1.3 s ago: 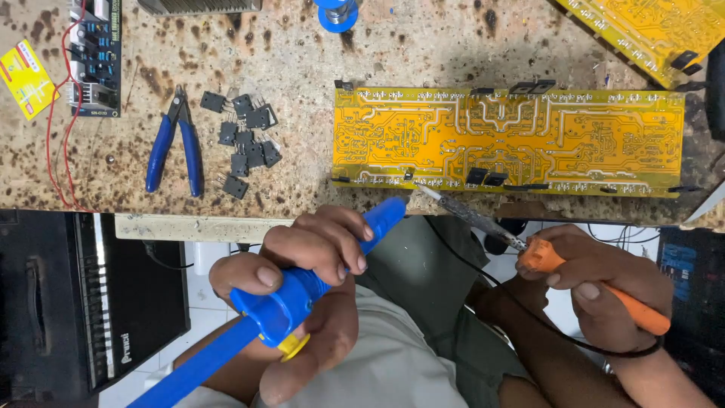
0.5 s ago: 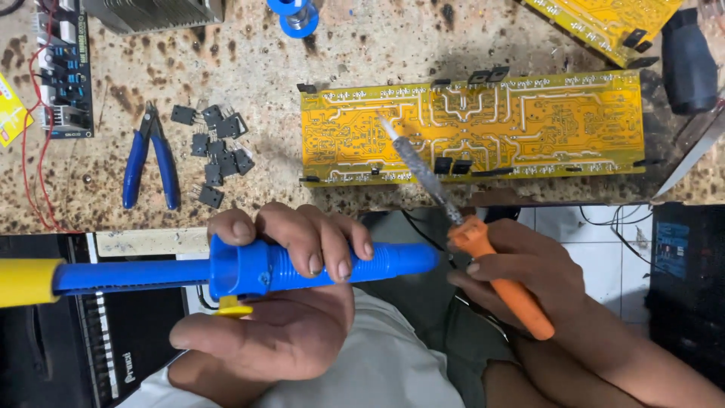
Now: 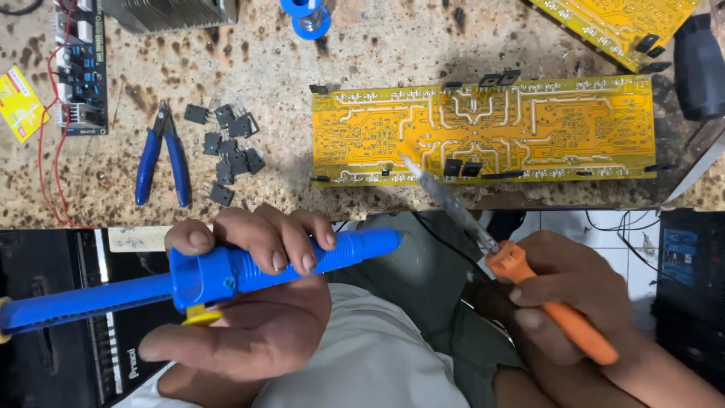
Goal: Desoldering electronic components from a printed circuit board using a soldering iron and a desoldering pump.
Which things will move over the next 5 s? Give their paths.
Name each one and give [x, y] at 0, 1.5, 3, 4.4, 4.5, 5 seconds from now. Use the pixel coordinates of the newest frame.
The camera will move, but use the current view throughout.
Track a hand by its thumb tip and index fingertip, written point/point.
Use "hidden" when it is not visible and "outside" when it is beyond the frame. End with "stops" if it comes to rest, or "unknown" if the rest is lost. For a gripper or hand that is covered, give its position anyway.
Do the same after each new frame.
blue and yellow desoldering pump: [210, 279] [234, 277] [376, 304] [276, 225] [276, 209] [282, 186]
orange-handled soldering iron: [507, 262] [516, 247] [662, 251] hidden hidden [683, 131]
left hand: [147, 357]/[208, 247] [214, 353]/[232, 252] [418, 334]/[393, 290] [301, 211]/[293, 210] [301, 199]/[288, 196] [319, 183]/[297, 180]
right hand: [531, 313]/[519, 299] [558, 276]/[536, 280] [685, 311]/[678, 294] [489, 266]/[525, 240] [513, 251]/[529, 227] [694, 134]/[675, 169]

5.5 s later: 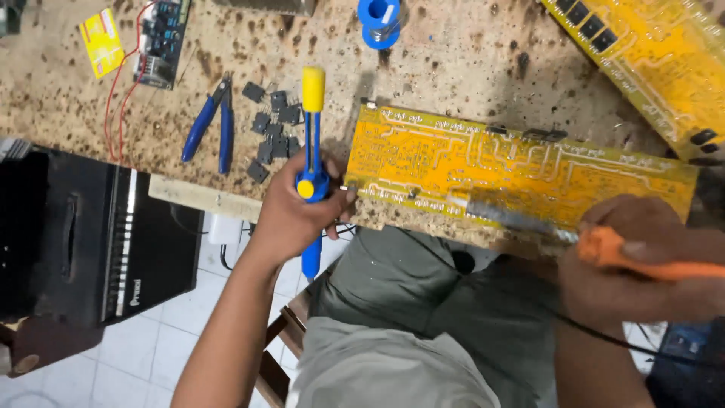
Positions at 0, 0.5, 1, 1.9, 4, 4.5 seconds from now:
blue and yellow desoldering pump: [312, 181] [312, 185] [313, 188] [312, 186] [299, 293] [405, 350]
orange-handled soldering iron: [598, 246] [565, 251] [572, 262] [569, 244] [673, 287] [565, 333]
long yellow circuit board: [515, 172] [506, 189] [502, 188] [504, 188] [512, 180] [512, 180]
left hand: [353, 194]/[332, 179] [349, 198]/[330, 183] [349, 198]/[330, 184] [351, 197]/[331, 183] [349, 297]/[330, 275] [380, 363]/[415, 322]
right hand: [711, 313]/[619, 259] [537, 235]/[586, 256] [584, 253]/[592, 266] [577, 261]/[591, 250] [687, 288]/[662, 272] [570, 386]/[518, 368]

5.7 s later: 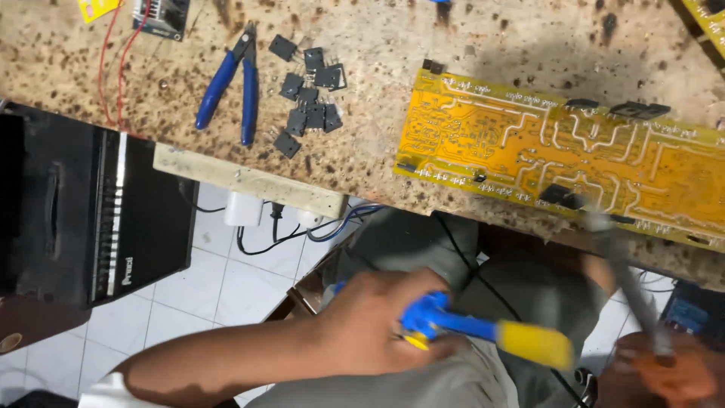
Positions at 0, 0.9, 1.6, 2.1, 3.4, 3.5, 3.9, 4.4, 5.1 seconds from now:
blue and yellow desoldering pump: [428, 317] [367, 233] [365, 227] [367, 221] [329, 127] [342, 123] [362, 122] [368, 245] [459, 379]
orange-handled soldering iron: [666, 363] [541, 321] [543, 313] [540, 315] [580, 290] [580, 291] [573, 296] outside [497, 346]
left hand: [452, 340]/[435, 304] [397, 221]/[396, 211] [395, 212]/[392, 204] [395, 210]/[393, 201] [282, 203]/[330, 95] [298, 190]/[343, 87] [353, 158]/[374, 95] [403, 310]/[395, 254] [458, 354]/[443, 354]
right hand: [646, 349]/[640, 348] [546, 344]/[547, 316] [556, 347]/[543, 326] [548, 356]/[545, 341] [622, 327]/[576, 317] [622, 328]/[576, 316] [611, 336]/[571, 320] [718, 364]/[683, 361] [515, 407]/[479, 357]

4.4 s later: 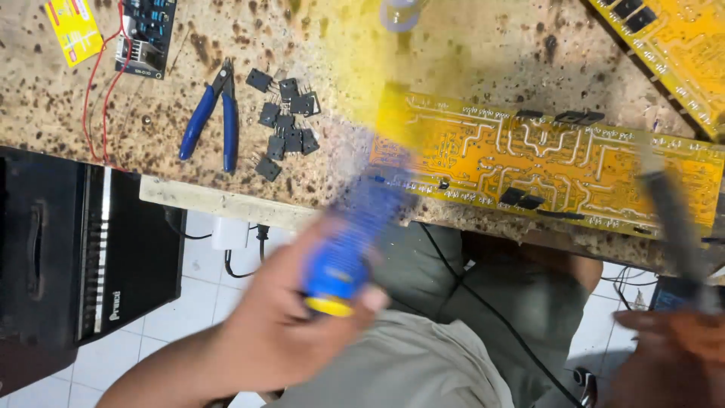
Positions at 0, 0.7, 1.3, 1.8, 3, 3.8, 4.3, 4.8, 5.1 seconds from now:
blue and yellow desoldering pump: [346, 255] [451, 382] [387, 296] [368, 252] [289, 243] [310, 153] [289, 173] [424, 364] [434, 370]
orange-handled soldering iron: [700, 317] [482, 346] [524, 322] [517, 315] [538, 304] [540, 297] [549, 319] [567, 328] [498, 347]
left hand: [381, 312]/[371, 262] [448, 358]/[434, 360] [397, 310]/[404, 289] [392, 234]/[396, 212] [279, 291]/[295, 217] [273, 215]/[317, 118] [266, 173]/[309, 140] [408, 390]/[419, 345] [427, 374]/[427, 349]
right hand: [688, 346]/[658, 346] [503, 404]/[467, 358] [546, 375]/[523, 348] [533, 354]/[513, 338] [563, 349]/[536, 340] [574, 334]/[537, 330] [573, 367]/[540, 340] [592, 377]/[549, 346] [517, 394]/[505, 339]

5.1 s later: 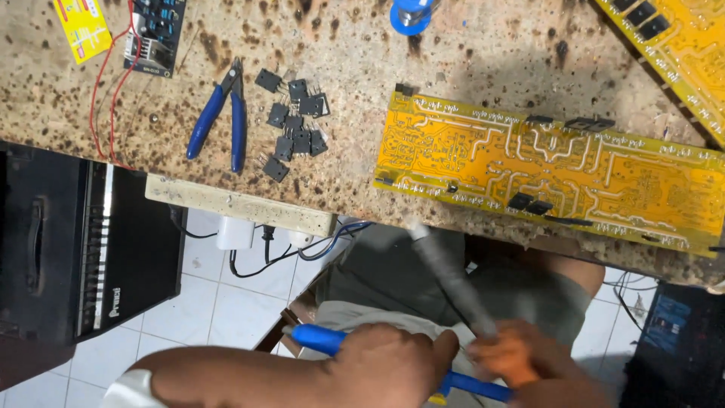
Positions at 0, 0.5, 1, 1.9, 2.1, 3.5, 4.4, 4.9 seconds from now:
blue and yellow desoldering pump: [439, 376] [426, 347] [374, 281] [378, 243] [370, 242] [307, 170] [437, 387] [429, 362]
orange-handled soldering iron: [502, 352] [526, 342] [510, 312] [520, 314] [525, 309] [535, 301] [520, 368] [479, 334]
left hand: [432, 379]/[432, 355] [422, 359]/[430, 331] [399, 282]/[390, 265] [403, 237]/[393, 207] [401, 238]/[392, 213] [299, 204]/[311, 151] [413, 394]/[423, 365] [412, 373]/[416, 357]
right hand: [521, 400]/[509, 345] [533, 369]/[517, 339] [532, 343]/[505, 338] [544, 355]/[518, 340] [554, 343]/[525, 337] [562, 336]/[526, 328] outside [519, 407]/[487, 364]

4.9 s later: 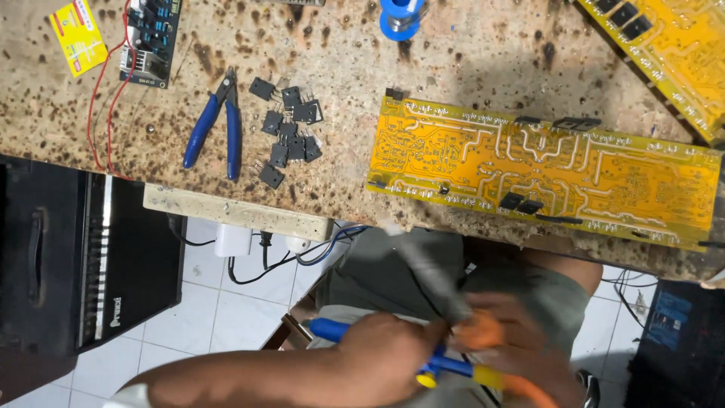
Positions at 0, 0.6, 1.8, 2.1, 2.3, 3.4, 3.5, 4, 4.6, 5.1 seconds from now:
blue and yellow desoldering pump: [431, 360] [359, 245] [289, 258] [248, 220] [272, 202] [426, 367] [441, 380] [460, 391] [341, 234] [340, 228]
orange-handled soldering iron: [478, 330] [505, 300] [516, 291] [518, 288] [519, 288] [678, 340] [600, 337] [494, 347] [672, 248] [689, 298]
left hand: [414, 372]/[418, 356] [386, 239]/[375, 208] [298, 314]/[301, 230] [222, 299]/[242, 186] [239, 281]/[265, 166] [425, 389]/[432, 349] [427, 403]/[433, 358] [463, 373]/[461, 360] [366, 227]/[353, 201] [371, 217]/[364, 198]
right hand: [518, 401]/[486, 359] [530, 334]/[502, 320] [545, 318]/[514, 315] [545, 317]/[520, 307] [547, 314]/[521, 307] [616, 350]/[592, 339] [591, 365]/[575, 335] [501, 406]/[478, 370] [582, 264]/[629, 275] [655, 297]/[633, 294]

